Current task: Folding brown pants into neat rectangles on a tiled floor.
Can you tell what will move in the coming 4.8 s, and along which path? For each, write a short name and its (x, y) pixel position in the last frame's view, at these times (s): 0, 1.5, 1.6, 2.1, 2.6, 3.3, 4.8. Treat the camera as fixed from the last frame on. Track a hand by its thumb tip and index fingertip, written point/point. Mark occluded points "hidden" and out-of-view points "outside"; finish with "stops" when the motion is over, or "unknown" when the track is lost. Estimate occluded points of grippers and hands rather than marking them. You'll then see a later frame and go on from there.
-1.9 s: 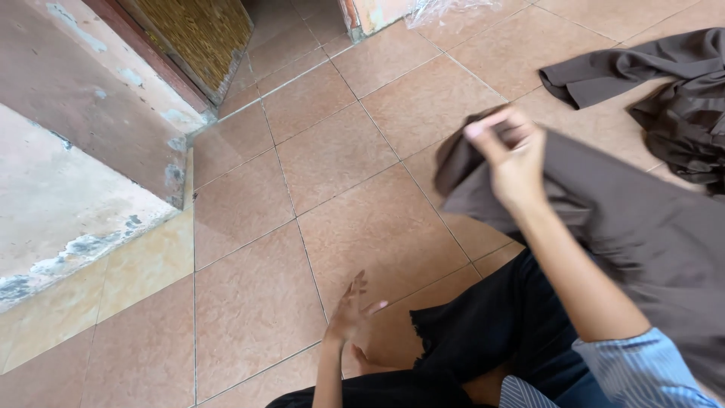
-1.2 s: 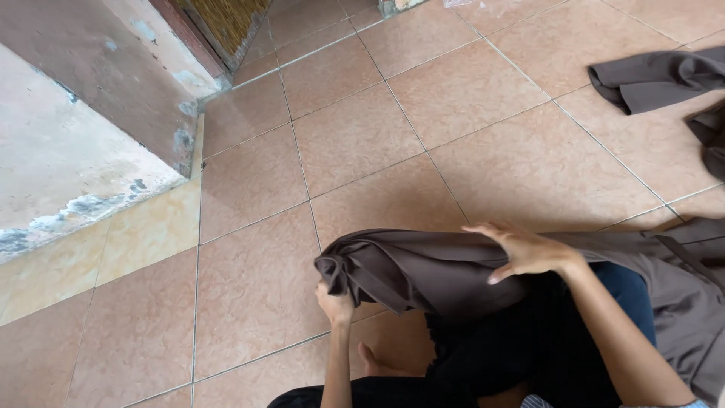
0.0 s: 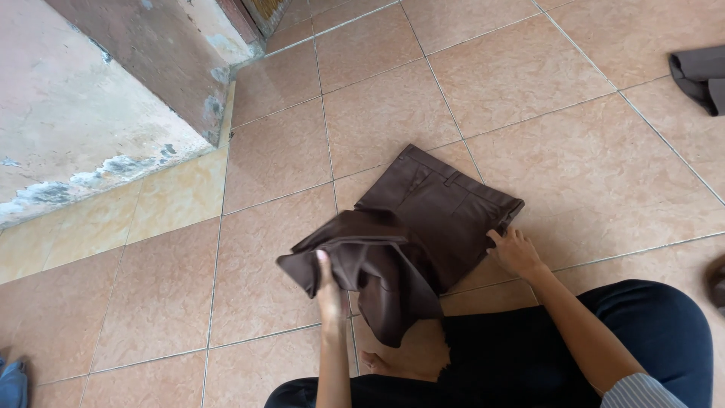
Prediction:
brown pants: (406, 240) (380, 248) (383, 245) (380, 249) (370, 269) (362, 271) (240, 276)
left hand: (319, 240)/(324, 253) (408, 264)/(403, 260) (408, 266)/(399, 256) (419, 280)/(410, 259) (408, 329)/(395, 243) (418, 293)/(416, 283) unknown
right hand: (490, 251)/(489, 232) (470, 245)/(469, 231) (472, 236)/(478, 222) (476, 238)/(480, 222) (435, 269)/(421, 247) (431, 275)/(404, 238) (501, 271)/(495, 258)

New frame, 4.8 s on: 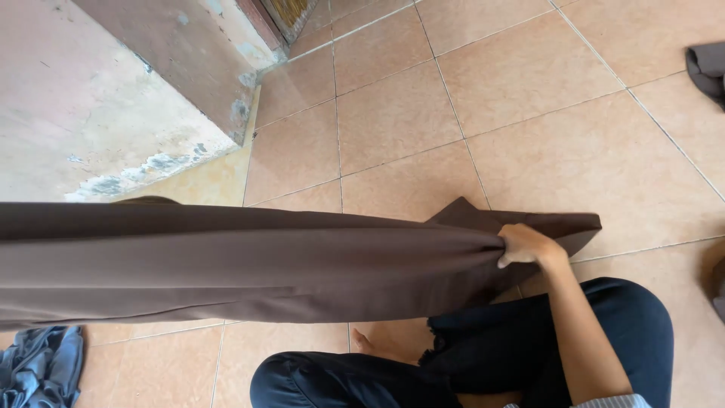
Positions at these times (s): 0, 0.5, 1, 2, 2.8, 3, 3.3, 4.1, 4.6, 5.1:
brown pants: (261, 263) (329, 211) (405, 153) (457, 209) (460, 211) (460, 211) (464, 211) (467, 201) stops

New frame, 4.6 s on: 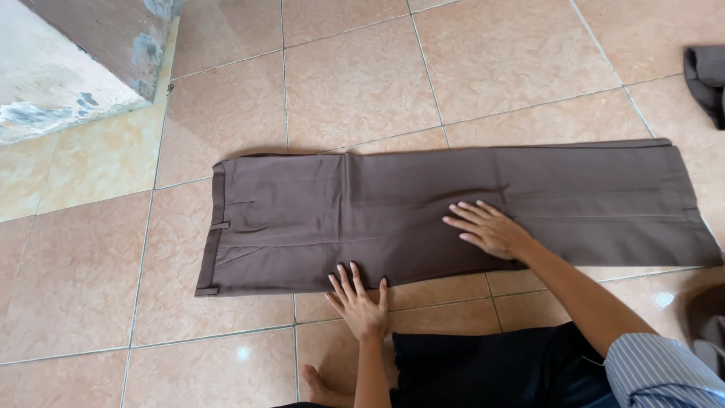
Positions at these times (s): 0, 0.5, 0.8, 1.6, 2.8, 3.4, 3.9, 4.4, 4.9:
left hand: (385, 281)/(350, 265) (388, 277)/(354, 261) (388, 279)/(356, 262) (385, 275)/(362, 256) (313, 252)/(288, 229) (321, 230)/(298, 206) (251, 253)/(222, 245) (394, 250)/(378, 211) (357, 235)/(342, 214)
right hand: (462, 237)/(447, 218) (571, 203)/(600, 183) (512, 240)/(499, 214) (399, 278)/(394, 250) (404, 275)/(395, 251) (404, 275)/(395, 252) (402, 277)/(393, 254) (403, 279)/(396, 254) (402, 278)/(395, 247)

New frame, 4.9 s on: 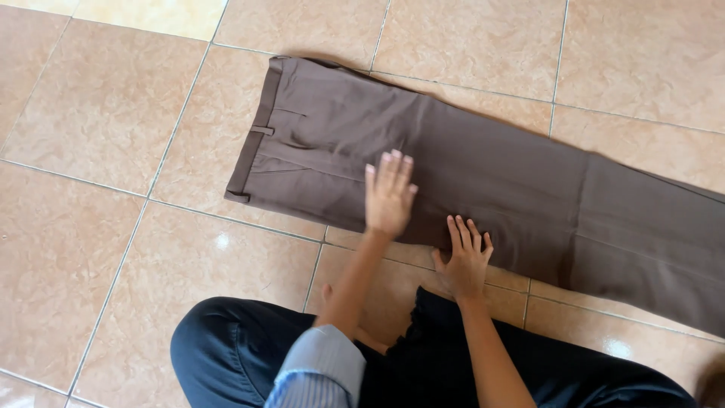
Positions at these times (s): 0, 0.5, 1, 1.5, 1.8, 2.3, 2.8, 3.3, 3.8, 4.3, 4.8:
brown pants: (493, 190) (493, 190) (493, 190) (479, 186) (483, 190) (489, 207) (452, 199) (427, 186) (418, 185) (408, 183) (476, 241)
left hand: (411, 187)/(406, 159) (442, 233)/(428, 209) (436, 235)/(427, 207) (435, 235)/(423, 207) (432, 234)/(419, 210) (437, 235)/(418, 212) (442, 235)/(422, 213) (441, 234)/(424, 210) (421, 246)/(413, 219) (424, 244)/(403, 220) (479, 297)/(465, 263)
right hand: (437, 248)/(447, 217) (443, 250)/(448, 213) (600, 268)/(593, 246) outside outside outside (613, 194)/(637, 204) (497, 205)/(494, 189) (487, 221)/(494, 190) (560, 233)/(577, 235) (686, 252)/(697, 222)

